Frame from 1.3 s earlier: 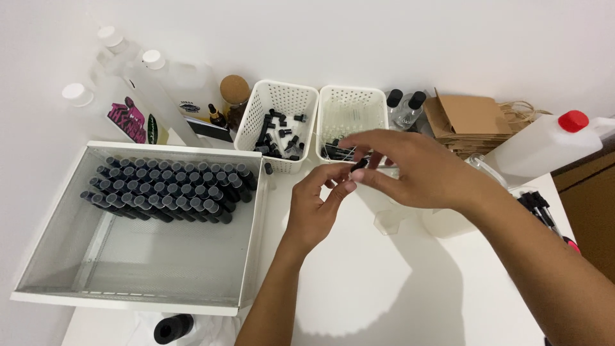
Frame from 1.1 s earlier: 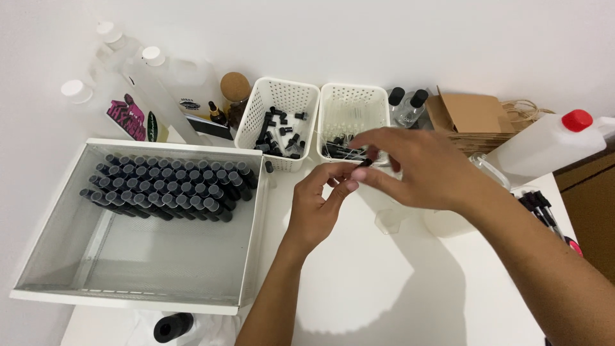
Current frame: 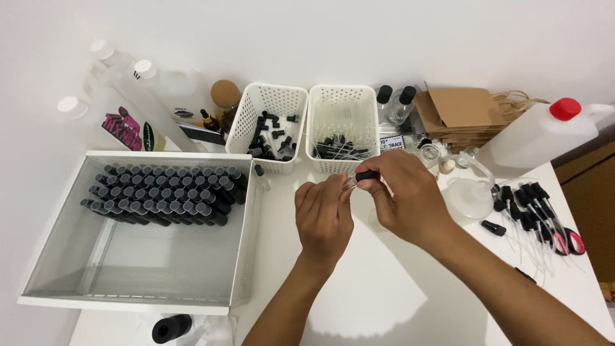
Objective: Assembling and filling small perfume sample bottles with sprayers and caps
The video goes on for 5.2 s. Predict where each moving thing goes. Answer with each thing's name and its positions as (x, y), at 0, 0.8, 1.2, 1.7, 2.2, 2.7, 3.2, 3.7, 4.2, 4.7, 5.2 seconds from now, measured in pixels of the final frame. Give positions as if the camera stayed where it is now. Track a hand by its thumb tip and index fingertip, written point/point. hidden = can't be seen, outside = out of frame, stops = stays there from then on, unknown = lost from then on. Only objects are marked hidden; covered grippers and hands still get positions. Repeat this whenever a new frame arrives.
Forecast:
small clear glass vial: (350, 183) (385, 200) (395, 206) (385, 211) (392, 198) hidden hidden hidden hidden hidden (310, 213)
black sprayer top: (367, 176) (405, 165) (411, 171) (402, 172) (397, 168) (352, 194) hidden hidden hidden hidden (307, 202)
small clear plastic cap: hidden hidden hidden hidden (285, 94) hidden hidden hidden hidden hidden (306, 198)
left hand: (350, 184)/(344, 174) (267, 126)/(268, 123) (268, 133)/(270, 134) (277, 119)/(277, 114) (291, 93)/(295, 88) (354, 181)/(365, 176) (342, 207)/(346, 196) (322, 186)/(328, 179) (229, 134)/(227, 140) (233, 128)/(231, 139) (259, 202)/(253, 191)
right hand: (358, 179)/(358, 170) (394, 175)/(393, 164) (400, 181)/(397, 171) (392, 182)/(388, 172) (400, 175)/(380, 170) (369, 173)/(338, 202) (349, 185)/(338, 218) (340, 197)/(342, 226) (360, 207)/(361, 235) (361, 194)/(347, 218) (303, 209)/(297, 200)

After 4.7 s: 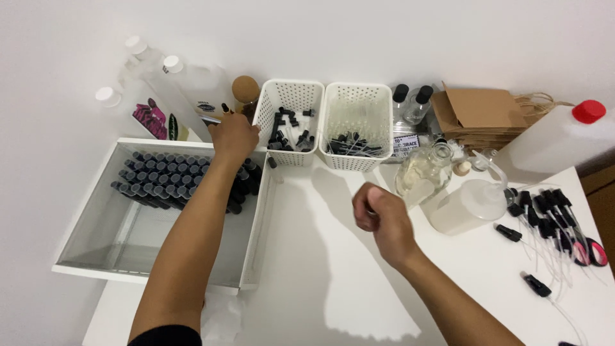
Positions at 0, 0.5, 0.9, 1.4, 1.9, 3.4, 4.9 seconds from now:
small clear glass vial: hidden (320, 207) (322, 213) (286, 192) (281, 184) stops
black sprayer top: hidden (318, 197) (321, 203) (281, 181) (276, 172) (272, 170) (271, 169)
small clear plastic cap: hidden (317, 193) (321, 199) (280, 178) (275, 170) (270, 168) (270, 166)
left hand: (251, 123)/(248, 134) (271, 192)/(266, 182) (309, 267)/(310, 260) (306, 265)/(308, 254) (307, 263)/(310, 253) (307, 264)/(310, 254) (347, 233)/(342, 224)
right hand: (370, 189)/(355, 213) (314, 203)/(309, 194) (319, 214)/(318, 206) (287, 196)/(288, 187) (281, 191)/(283, 181) (280, 190)/(286, 189) (445, 313)/(444, 314)

